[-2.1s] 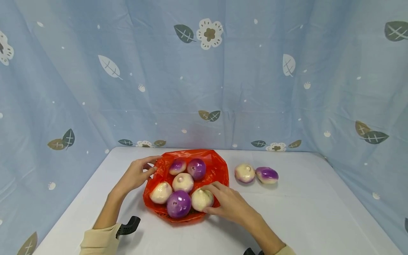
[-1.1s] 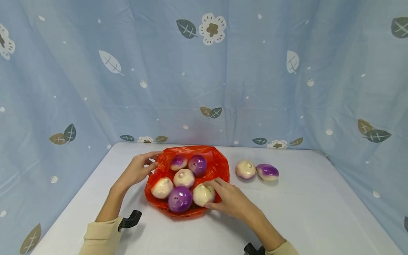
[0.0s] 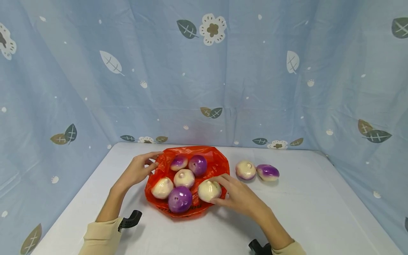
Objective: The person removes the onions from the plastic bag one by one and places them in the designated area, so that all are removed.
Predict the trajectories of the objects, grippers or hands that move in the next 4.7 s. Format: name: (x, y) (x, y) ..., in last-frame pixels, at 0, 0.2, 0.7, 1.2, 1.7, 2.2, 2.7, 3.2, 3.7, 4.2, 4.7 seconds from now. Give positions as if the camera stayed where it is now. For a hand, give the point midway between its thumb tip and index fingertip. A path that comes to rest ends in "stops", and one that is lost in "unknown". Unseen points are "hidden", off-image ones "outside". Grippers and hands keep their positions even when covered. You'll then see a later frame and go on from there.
cream-white onion: (209, 191) (211, 190) (220, 183) (232, 176) (246, 170) (259, 168) (269, 167) (278, 166) (284, 168) (289, 169) (291, 171)
right hand: (209, 194) (211, 193) (220, 187) (234, 180) (248, 174) (261, 170) (272, 168) (281, 168) (287, 169) (291, 170) (294, 173)

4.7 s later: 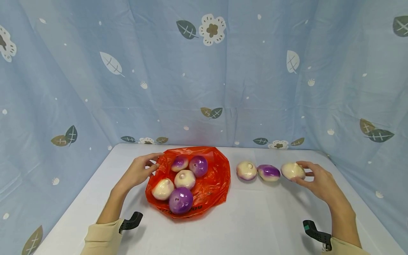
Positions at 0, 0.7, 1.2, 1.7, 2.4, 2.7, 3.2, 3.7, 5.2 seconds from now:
right hand: (295, 173) (295, 178) (294, 179) (294, 179) (293, 178) (293, 178) (292, 174) (273, 171) (233, 186)

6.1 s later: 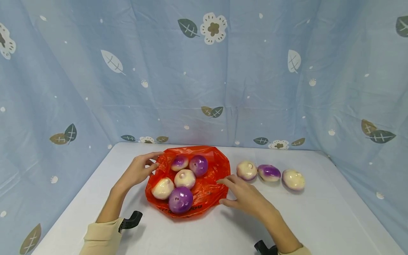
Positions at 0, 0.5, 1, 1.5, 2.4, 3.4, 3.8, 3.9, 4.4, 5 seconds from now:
large purple onion: (181, 200) (181, 200) (181, 200) (181, 200) (179, 203) (183, 204) (190, 203) (192, 203) (206, 197) (217, 192)
right hand: (218, 195) (205, 197) (190, 199) (177, 204) (173, 206) (177, 207) (184, 206) (186, 206) (201, 199) (213, 195)

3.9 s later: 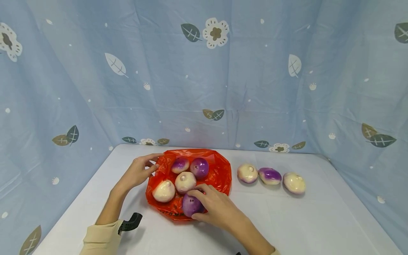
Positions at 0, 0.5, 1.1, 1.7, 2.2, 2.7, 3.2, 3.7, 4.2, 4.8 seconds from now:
large purple onion: (193, 205) (207, 199) (218, 194) (230, 191) (240, 186) (250, 181) (261, 175) (274, 171) (289, 169) (304, 169)
right hand: (187, 208) (202, 201) (214, 197) (227, 194) (237, 189) (247, 184) (261, 178) (275, 173) (289, 170) (305, 170)

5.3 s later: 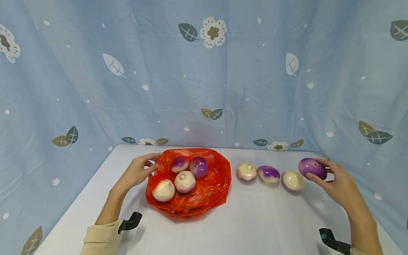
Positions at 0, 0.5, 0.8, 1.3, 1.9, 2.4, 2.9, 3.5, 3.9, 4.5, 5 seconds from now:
large purple onion: (312, 170) (317, 175) (319, 178) (318, 181) (316, 183) (316, 182) (313, 180) stops
right hand: (313, 169) (318, 174) (321, 177) (320, 180) (318, 181) (318, 181) (317, 180) (317, 181) (316, 180) (315, 177) (308, 175)

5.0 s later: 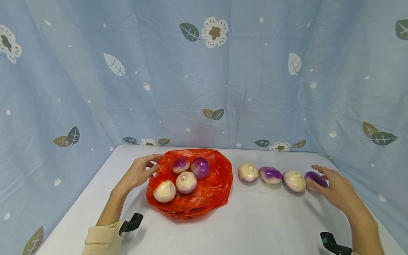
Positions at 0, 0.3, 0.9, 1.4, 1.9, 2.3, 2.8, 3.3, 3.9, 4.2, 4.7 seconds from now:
right hand: (311, 177) (302, 176) (284, 176) (274, 180) (267, 182) (260, 184) (246, 192) (236, 195) (223, 190) (215, 185) (208, 181)

